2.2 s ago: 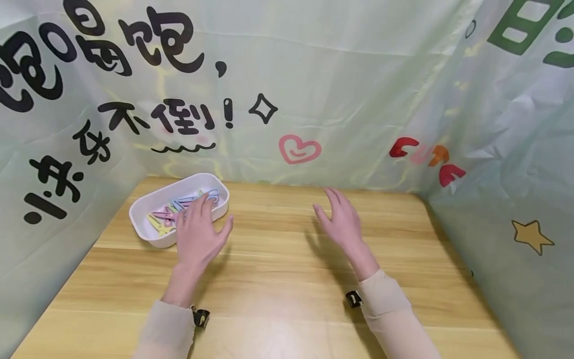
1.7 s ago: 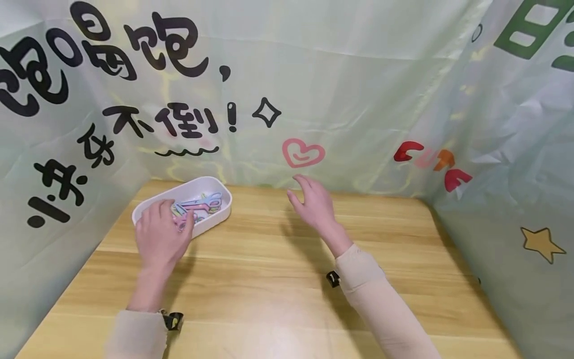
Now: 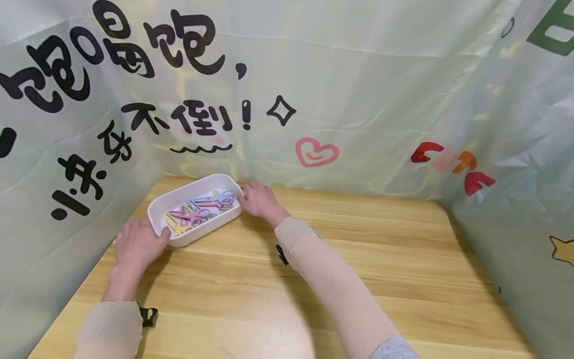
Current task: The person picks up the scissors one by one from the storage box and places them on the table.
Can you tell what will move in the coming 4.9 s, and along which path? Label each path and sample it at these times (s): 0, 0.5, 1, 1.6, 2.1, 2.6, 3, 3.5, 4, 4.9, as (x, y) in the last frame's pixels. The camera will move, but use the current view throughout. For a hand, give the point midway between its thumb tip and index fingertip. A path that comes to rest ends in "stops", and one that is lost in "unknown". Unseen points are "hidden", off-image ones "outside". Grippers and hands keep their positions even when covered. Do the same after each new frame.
white plastic storage box: (196, 209) (198, 210) (217, 211) (251, 208) (282, 209) (302, 214) stops
left hand: (160, 230) (163, 229) (180, 225) (215, 216) (246, 210) (266, 212) (267, 212) (266, 213) (266, 202) (296, 200)
right hand: (243, 190) (246, 193) (263, 197) (295, 203) (326, 211) (349, 224) stops

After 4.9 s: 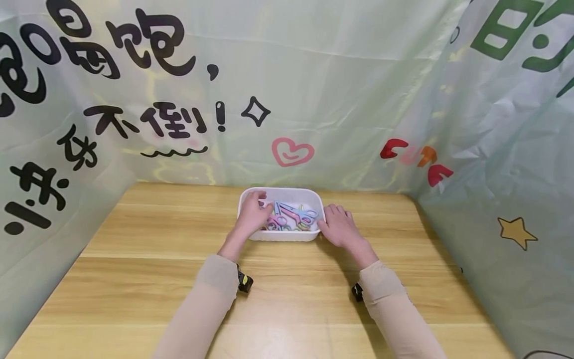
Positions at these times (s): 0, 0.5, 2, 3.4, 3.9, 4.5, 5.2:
left hand: (274, 199) (277, 214) (285, 209) (286, 213) (287, 213) (287, 213) (283, 205)

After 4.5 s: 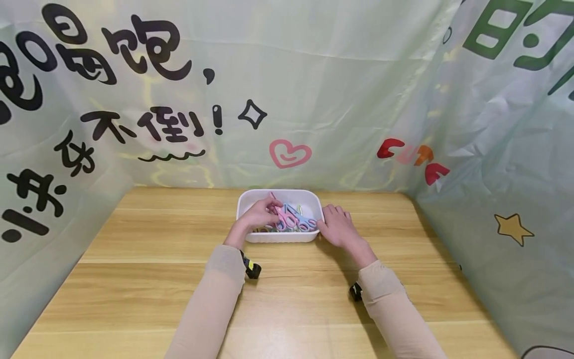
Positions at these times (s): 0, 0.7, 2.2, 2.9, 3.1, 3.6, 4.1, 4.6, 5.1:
pink scissors: (282, 212) (275, 206) (218, 205) (201, 214) (191, 218) (171, 219) (151, 221) (148, 223) (144, 224)
left hand: (285, 214) (281, 206) (222, 203) (201, 209) (191, 211) (171, 213) (152, 216) (146, 220) (140, 223)

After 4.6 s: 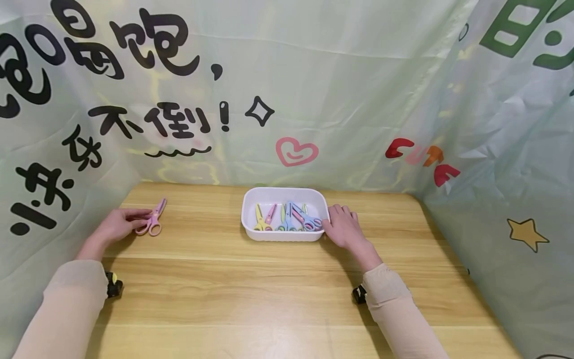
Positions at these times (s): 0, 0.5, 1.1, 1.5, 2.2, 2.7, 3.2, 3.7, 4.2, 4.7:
left hand: (152, 216) (146, 218) (145, 219) (144, 220) (147, 216) (163, 201) (187, 191) (221, 186) (251, 184) (278, 195)

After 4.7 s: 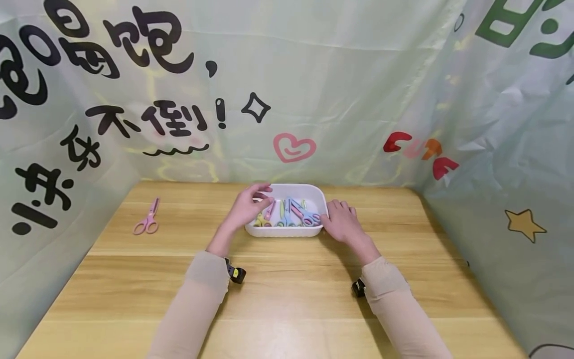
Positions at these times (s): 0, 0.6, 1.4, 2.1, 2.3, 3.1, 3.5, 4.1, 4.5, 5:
light blue scissors: (287, 215) (287, 215) (287, 213) (287, 213) (287, 213) (288, 215) (287, 208) (279, 194) (265, 189) (237, 191)
left hand: (276, 192) (289, 200) (294, 215) (293, 214) (293, 214) (292, 212) (291, 203) (283, 188) (267, 183) (239, 186)

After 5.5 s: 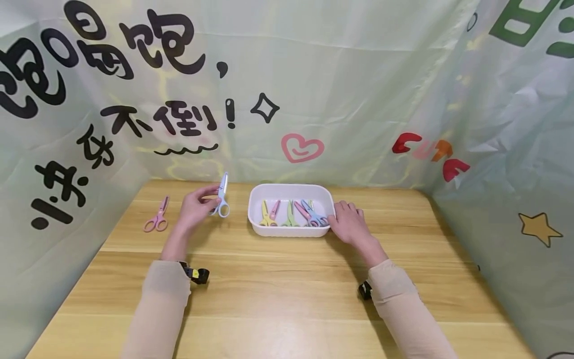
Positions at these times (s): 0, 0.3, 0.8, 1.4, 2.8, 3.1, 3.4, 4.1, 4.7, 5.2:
light blue scissors: (222, 198) (210, 203) (191, 210) (182, 215) (188, 216) stops
left hand: (223, 193) (211, 198) (192, 205) (182, 211) (190, 212) (189, 213) (188, 212) (201, 195) (237, 188) (271, 193)

